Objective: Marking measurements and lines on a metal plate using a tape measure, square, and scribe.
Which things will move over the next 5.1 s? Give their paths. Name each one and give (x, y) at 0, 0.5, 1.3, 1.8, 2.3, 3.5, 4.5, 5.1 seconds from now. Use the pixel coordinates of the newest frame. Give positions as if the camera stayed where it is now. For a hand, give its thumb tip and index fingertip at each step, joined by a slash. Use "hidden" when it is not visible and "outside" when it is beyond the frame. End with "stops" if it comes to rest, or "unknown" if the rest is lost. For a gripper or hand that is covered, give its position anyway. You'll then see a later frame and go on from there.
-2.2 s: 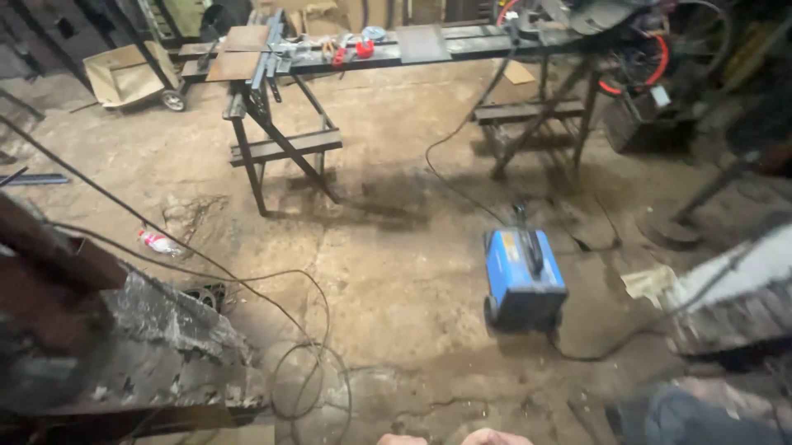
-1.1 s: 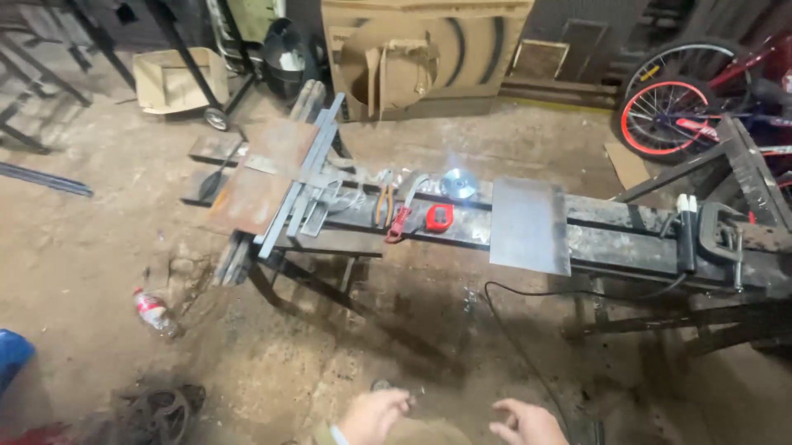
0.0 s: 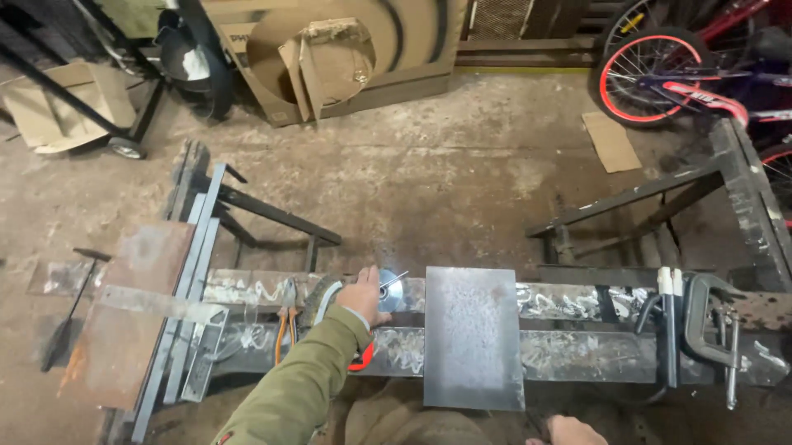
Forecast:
red tape measure: (363, 357) (363, 357) (363, 357) (363, 357) (326, 387) outside (516, 443) (515, 432)
shiny round metal wheel: (386, 288) (385, 303) (426, 403) (401, 391) (401, 391) (401, 391) (394, 347) (392, 341)
gray rectangular steel plate: (471, 337) (471, 337) (471, 337) (438, 350) (434, 369) (421, 386) stops
thin metal scribe: (392, 281) (396, 292) (384, 369) (378, 415) (343, 360) outside (488, 435) (489, 429)
left hand: (388, 318)/(372, 267) (387, 335)/(369, 279) (432, 426)/(389, 394) (396, 403)/(398, 406) (335, 397)/(325, 357) outside (526, 430)/(500, 413) (519, 423)/(494, 403)
right hand: (534, 439)/(561, 438) (521, 398)/(541, 393) (507, 392)/(513, 376) (472, 305)/(473, 279) (453, 398)/(447, 379) (375, 337)/(382, 340) (418, 368)/(366, 343) (417, 363)/(364, 338)

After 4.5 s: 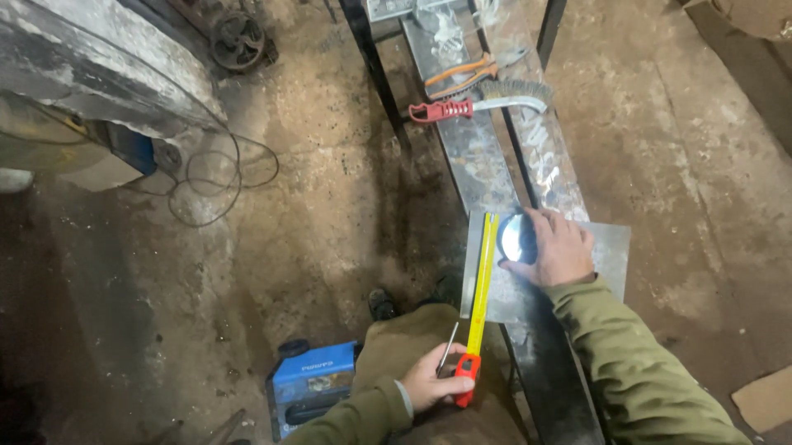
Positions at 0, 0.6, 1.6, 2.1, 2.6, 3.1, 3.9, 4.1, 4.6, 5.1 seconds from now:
red tape measure: (465, 377) (470, 372) (378, 321) (365, 288) (367, 283) (367, 290) (383, 305) (389, 301) (365, 276) (368, 275)
shiny round metal wheel: (520, 239) (522, 235) (506, 237) (510, 250) (514, 249) (513, 250) (504, 257) stops
thin metal scribe: (448, 345) (450, 344) (370, 282) (361, 247) (366, 243) (368, 254) (411, 288) (417, 287) (395, 265) (394, 263)
left hand: (468, 384)/(469, 355) (469, 376)/(472, 348) (373, 317)/(386, 296) (360, 283)/(374, 264) (363, 276)/(379, 260) (366, 293)/(382, 273) (380, 322)/(398, 301) (387, 322)/(406, 298) (362, 295)/(386, 264) (363, 293)/(384, 261)
right hand: (504, 267)/(527, 208) (507, 266)/(530, 204) (486, 267)/(534, 210) (485, 276)/(537, 227) (488, 279)/(541, 232) (487, 278)/(541, 231) (530, 327)/(529, 316) (537, 334)/(535, 326) (580, 313)/(581, 311) (578, 307)/(581, 305)

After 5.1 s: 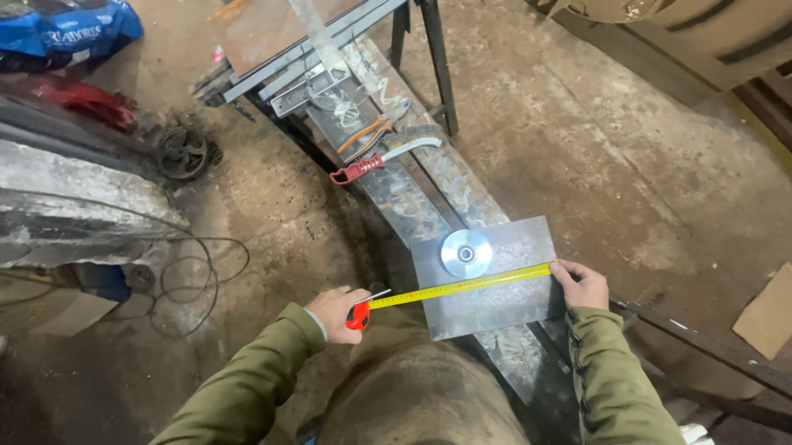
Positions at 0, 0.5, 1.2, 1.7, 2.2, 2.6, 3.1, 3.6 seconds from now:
red tape measure: (359, 316) (360, 318) (362, 318) (359, 316) (360, 318) (360, 337) (368, 297) (409, 190)
thin metal scribe: (375, 295) (377, 297) (378, 298) (377, 296) (379, 298) (380, 321) (371, 262) (424, 169)
left hand: (358, 335)/(366, 297) (361, 337)/(368, 301) (363, 339)/(369, 302) (360, 336)/(368, 301) (360, 335)/(369, 299) (353, 355)/(372, 321) (372, 316)/(370, 257) (407, 208)/(414, 167)
right hand: (554, 266)/(556, 263) (556, 265)/(558, 263) (557, 265)/(558, 264) (556, 265)/(559, 264) (557, 268)/(560, 265) (590, 309)/(587, 307) (547, 333)/(553, 337) (486, 359)/(494, 363)

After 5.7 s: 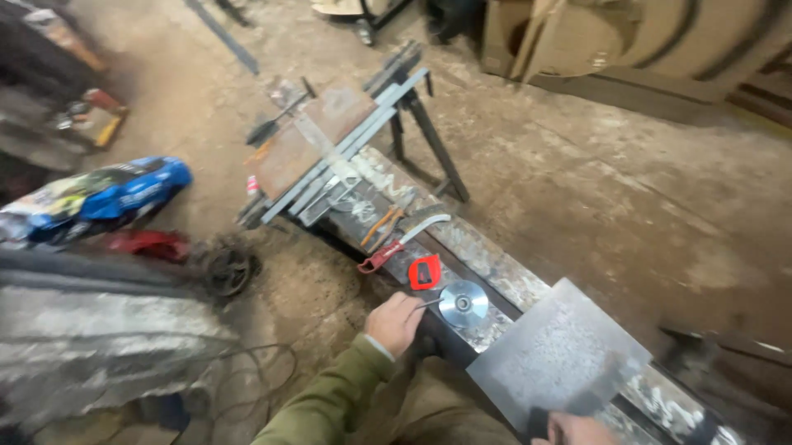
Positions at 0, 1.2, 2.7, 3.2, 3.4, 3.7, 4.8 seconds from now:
red tape measure: (424, 272) (496, 380) (531, 253) (528, 270) (497, 325) (465, 346) (450, 352)
thin metal scribe: (427, 303) hidden (555, 257) (561, 273) (521, 331) (491, 354) (465, 364)
left hand: (424, 313)/(423, 307) (477, 396)/(507, 367) (522, 260)/(549, 248) (523, 285)/(546, 271) (483, 335)/(515, 323) (454, 354)/(486, 339) (434, 363)/(468, 348)
right hand: (533, 442)/(558, 441) (534, 411)/(533, 397) (661, 364)/(659, 368) (681, 410)/(676, 412) outside outside outside

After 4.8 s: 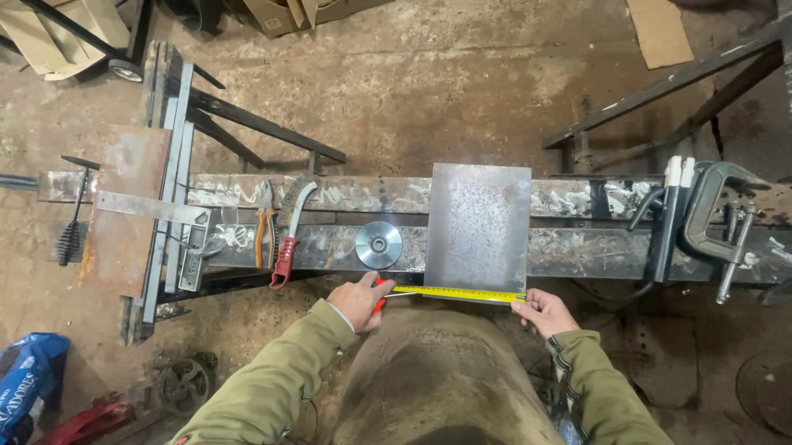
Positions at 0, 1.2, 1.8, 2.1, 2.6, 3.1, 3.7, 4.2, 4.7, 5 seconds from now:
red tape measure: (380, 295) (378, 221) (404, 250) (464, 303) (533, 363) (516, 344) (530, 307) (528, 296) stops
thin metal scribe: (397, 294) (405, 209) (421, 235) (470, 276) (393, 277) (364, 293) (358, 323) (388, 298) (384, 315) (377, 331)
left hand: (373, 314)/(391, 281) (382, 234)/(393, 201) (404, 267)/(419, 235) (471, 319)/(479, 280) (424, 295)/(419, 270) (388, 300)/(390, 306) (366, 313)/(381, 319) (406, 291)/(410, 290) (387, 302)/(401, 302) (381, 319)/(401, 327)
right hand: (514, 304)/(526, 311) (518, 316)/(522, 319) (512, 343)/(522, 350) (484, 291)/(466, 286) (506, 328)/(501, 334) (513, 350)/(507, 332) (525, 320)/(513, 287) (526, 309)/(513, 279) stops

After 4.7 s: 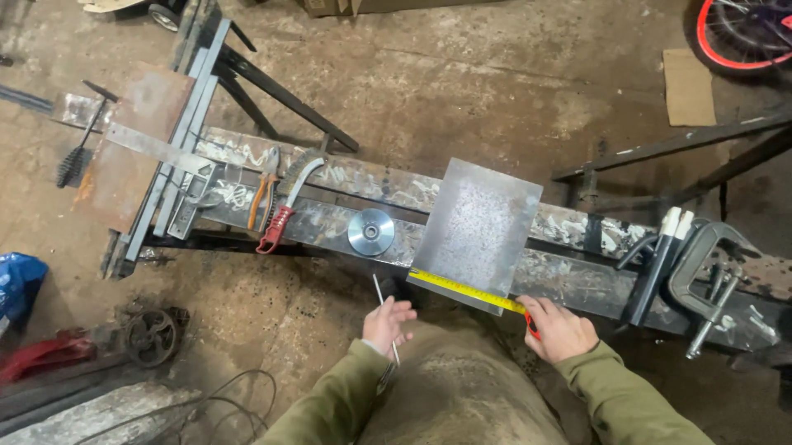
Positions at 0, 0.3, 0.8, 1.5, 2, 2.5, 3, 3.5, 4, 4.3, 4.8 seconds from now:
red tape measure: (532, 323) (530, 325) (527, 324) (521, 323) (522, 321) (522, 322) (517, 313) (514, 313) (511, 318) (517, 328) (518, 324)
thin metal scribe: (385, 313) (375, 327) (384, 308) (388, 312) (387, 311) (386, 313) (386, 313) (385, 325) (386, 325) (398, 281) (408, 272)
left hand: (390, 301)/(404, 305) (381, 316)/(398, 328) (391, 299)/(405, 312) (396, 306)/(410, 319) (396, 309)/(409, 321) (395, 310)/(408, 323) (396, 312)/(407, 325) (392, 320)/(404, 333) (397, 321)/(409, 338) (409, 288)/(405, 283) (422, 285)/(413, 284)
right hand: (530, 334)/(521, 297) (530, 335)/(524, 301) (525, 334)/(523, 300) (518, 329)/(514, 299) (516, 329)/(517, 299) (516, 328)/(517, 299) (514, 329)/(486, 300) (514, 327)/(484, 301) (516, 331)/(489, 302) (515, 335)/(488, 304) (517, 338)/(495, 309)

